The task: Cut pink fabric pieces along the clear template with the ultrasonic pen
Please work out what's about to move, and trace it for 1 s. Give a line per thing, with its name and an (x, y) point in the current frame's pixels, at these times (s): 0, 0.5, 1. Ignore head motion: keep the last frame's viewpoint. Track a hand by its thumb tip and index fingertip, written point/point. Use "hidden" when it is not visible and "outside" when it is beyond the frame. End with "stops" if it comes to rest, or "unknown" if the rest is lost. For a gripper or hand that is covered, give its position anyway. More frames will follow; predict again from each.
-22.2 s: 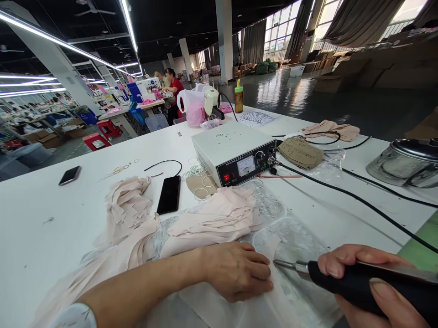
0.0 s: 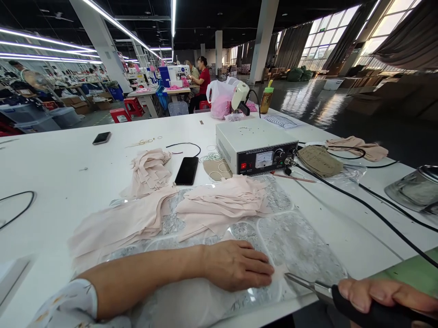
black ultrasonic pen with metal tip: hidden (368, 302) (382, 299)
left hand: (262, 288)/(265, 285) (255, 281)/(261, 272) (250, 276)/(258, 274)

